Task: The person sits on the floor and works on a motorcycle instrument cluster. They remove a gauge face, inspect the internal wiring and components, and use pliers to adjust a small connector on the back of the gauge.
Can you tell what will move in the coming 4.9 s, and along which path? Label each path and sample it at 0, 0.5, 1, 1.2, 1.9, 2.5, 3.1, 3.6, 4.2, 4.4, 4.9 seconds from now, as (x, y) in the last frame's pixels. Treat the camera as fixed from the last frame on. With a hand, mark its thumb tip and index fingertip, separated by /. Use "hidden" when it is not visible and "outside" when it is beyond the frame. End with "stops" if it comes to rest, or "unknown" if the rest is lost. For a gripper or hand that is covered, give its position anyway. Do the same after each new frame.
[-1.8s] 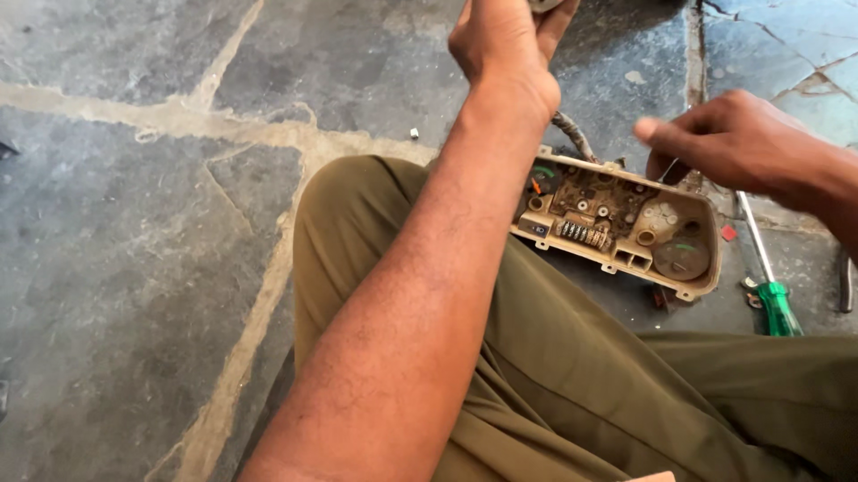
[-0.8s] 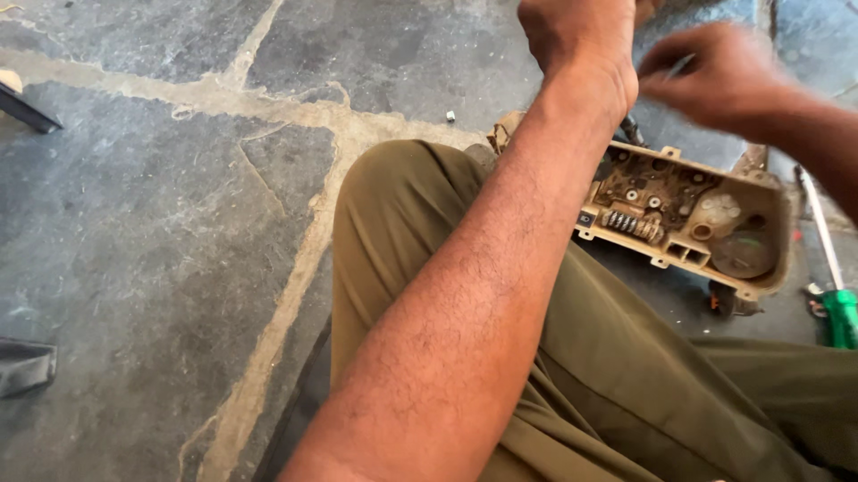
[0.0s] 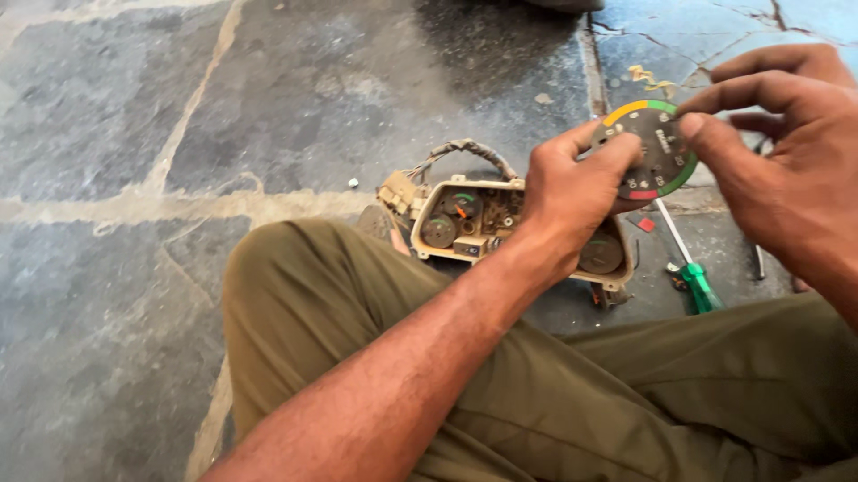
round tachometer gauge with wires: (643, 150) (649, 153) (649, 154) (647, 153) (654, 142) (665, 120) (679, 117) (676, 110) (677, 117) (673, 115) (679, 124)
left hand: (634, 142)/(643, 140) (633, 156)/(649, 140) (638, 153)/(649, 142) (641, 155)/(646, 151) (641, 146)/(656, 101) (644, 135)/(647, 91) (656, 132)/(645, 89) (655, 125)/(647, 88) (652, 134)/(659, 101) stops
right hand: (689, 116)/(701, 108) (665, 128)/(666, 114) (662, 132)/(668, 118) (663, 141)/(672, 123) (675, 132)/(688, 126) (708, 121)/(716, 116) (712, 83)/(694, 106) (720, 82)/(699, 100) (715, 82)/(685, 120) (720, 91)/(695, 128) (709, 99)/(714, 111)

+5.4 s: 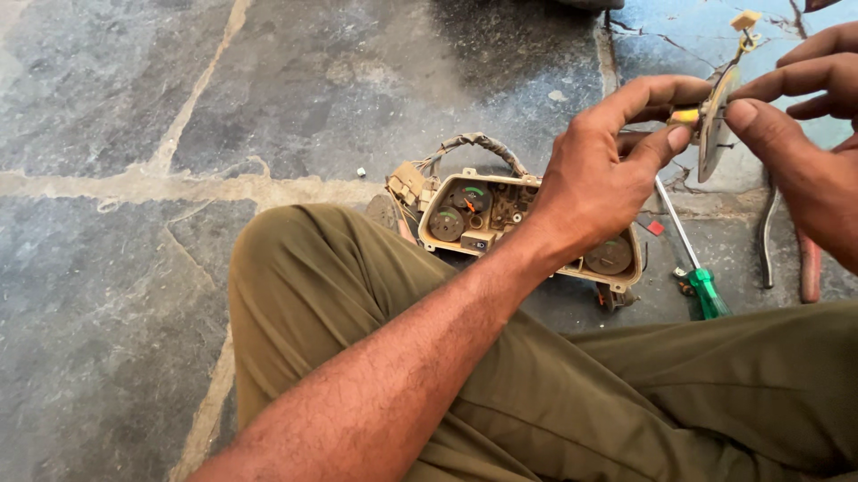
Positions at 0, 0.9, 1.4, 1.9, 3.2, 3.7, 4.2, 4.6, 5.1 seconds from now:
round tachometer gauge with wires: (712, 120) (722, 100) (714, 110) (707, 111) (722, 112) (719, 110) (722, 111) (719, 111) (712, 113)
right hand: (737, 117)/(757, 105) (741, 107)/(741, 99) (739, 105)/(741, 106) (739, 104)/(741, 116) (738, 91)/(739, 113) (755, 93)/(734, 106) (761, 92)/(736, 99) (761, 95)/(733, 106) (743, 102)/(739, 102)

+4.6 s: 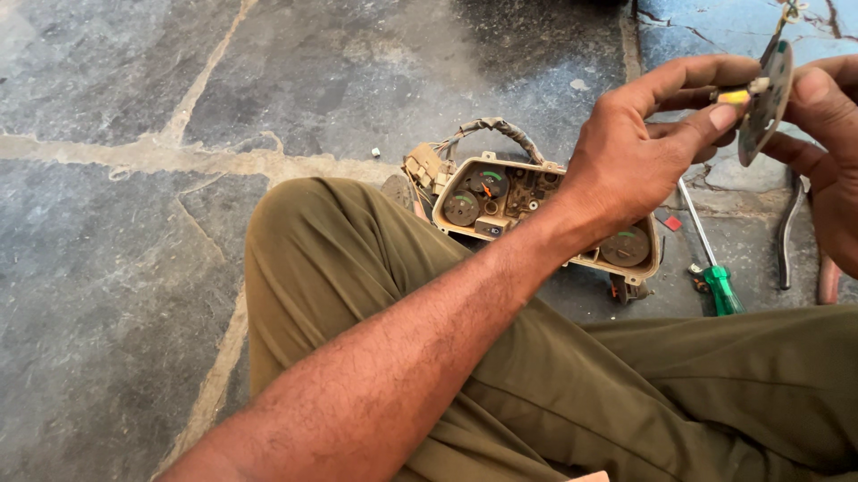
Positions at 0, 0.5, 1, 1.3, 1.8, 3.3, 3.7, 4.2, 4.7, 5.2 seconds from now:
round tachometer gauge with wires: (761, 102) (753, 104) (753, 109) (756, 112) (757, 112) (751, 129) (752, 124) (745, 100) (743, 76) (759, 71)
left hand: (733, 109)/(743, 78) (732, 116)/(743, 81) (727, 118)/(740, 84) (731, 125)/(740, 87) (728, 124)/(738, 89) (732, 133)/(749, 98) (726, 124)/(747, 93) (699, 109)/(713, 81) (687, 107)/(697, 72) (695, 106)/(710, 67)
right hand: (809, 87)/(775, 99) (789, 93)/(780, 95) (782, 101)/(779, 88) (782, 103)/(780, 99) (785, 102)/(785, 98) (775, 112)/(782, 123) (784, 105)/(789, 119) (817, 73)/(839, 54) (716, 141)/(814, 27) (743, 132)/(819, 17)

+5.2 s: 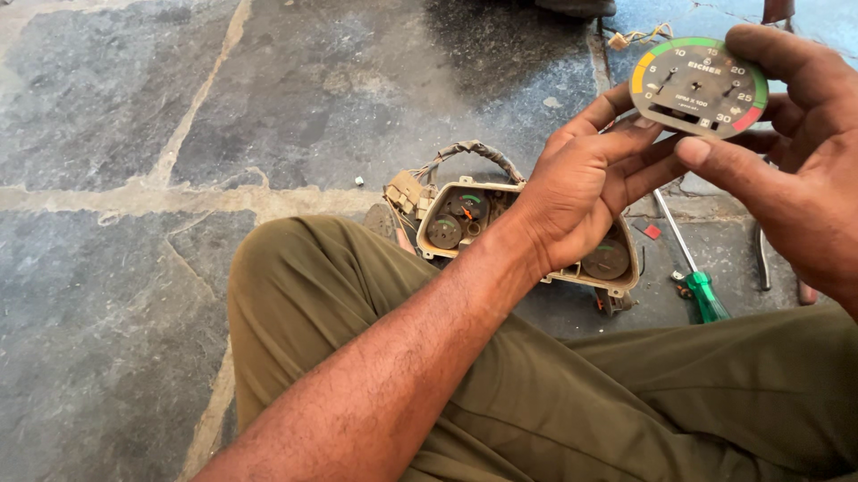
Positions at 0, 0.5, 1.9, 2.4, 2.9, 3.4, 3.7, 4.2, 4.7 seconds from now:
round tachometer gauge with wires: (698, 88) (695, 90) (696, 102) (692, 112) (698, 112) (706, 115) (704, 114) (686, 130) (673, 165)
left hand: (646, 122)/(659, 85) (649, 114)/(662, 87) (669, 123)/(663, 96) (667, 127)/(659, 101) (670, 130)/(664, 98) (677, 130)/(673, 103) (677, 130)/(675, 100) (651, 118)/(673, 125) (649, 136)/(659, 183)
right hand: (687, 147)/(744, 38) (747, 98)/(750, 73) (733, 114)/(724, 110) (720, 122)/(723, 122) (720, 111)/(712, 129) (727, 97)/(692, 142) (731, 97)/(710, 131) (701, 133)/(708, 127) (686, 150)/(691, 129)

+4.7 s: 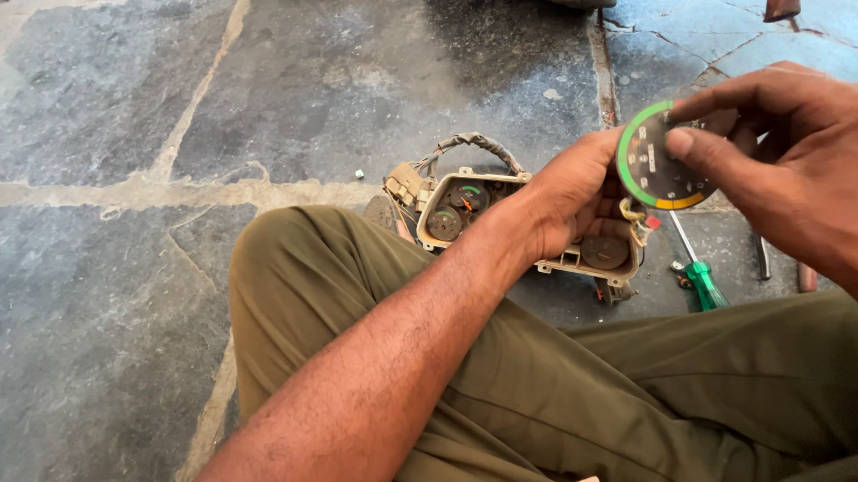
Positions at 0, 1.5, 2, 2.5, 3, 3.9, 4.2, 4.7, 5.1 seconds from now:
round tachometer gauge with wires: (668, 155) (668, 153) (649, 134) (667, 102) (670, 99) (679, 105) (693, 116) (690, 126) (697, 127)
left hand: (644, 127)/(654, 174) (638, 120)/(612, 200) (636, 133)/(616, 188) (628, 113)/(659, 128) (644, 109)/(675, 116) (663, 123)/(691, 124) (673, 150)/(691, 129) (668, 167)/(684, 121) (672, 168)/(689, 121)
right hand: (680, 139)/(685, 118) (688, 130)/(711, 125) (712, 112)/(694, 90) (752, 95)/(726, 99) (730, 106)/(720, 96) (778, 77)/(747, 78) (745, 99)/(740, 83) (729, 127)/(746, 121) (734, 123)/(767, 123)

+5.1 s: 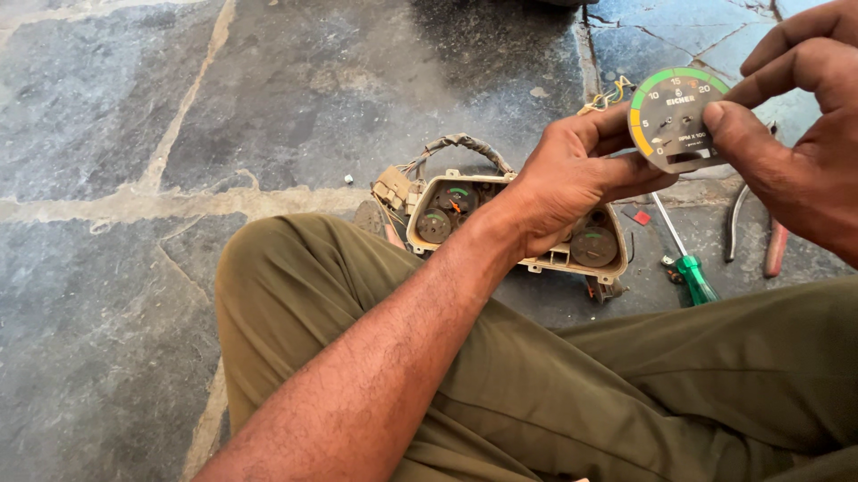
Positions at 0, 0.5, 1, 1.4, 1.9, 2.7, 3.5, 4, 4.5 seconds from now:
round tachometer gauge with wires: (684, 120) (678, 129) (678, 132) (672, 136) (672, 139) (644, 89) (555, 119) (576, 128) (566, 130)
left hand: (660, 162)/(676, 114) (662, 167)/(669, 119) (663, 166)/(671, 121) (659, 167)/(672, 128) (657, 171)/(670, 128) (601, 100)/(632, 89) (533, 73)/(558, 108) (559, 98)/(580, 127) (543, 101)/(573, 121)
right hand: (720, 115)/(752, 114) (712, 125)/(738, 121) (713, 119)/(736, 112) (688, 142)/(702, 123) (673, 143)/(694, 133) (717, 121)/(734, 116) (751, 182)/(771, 159) (708, 201)/(798, 182) (743, 200)/(788, 197)

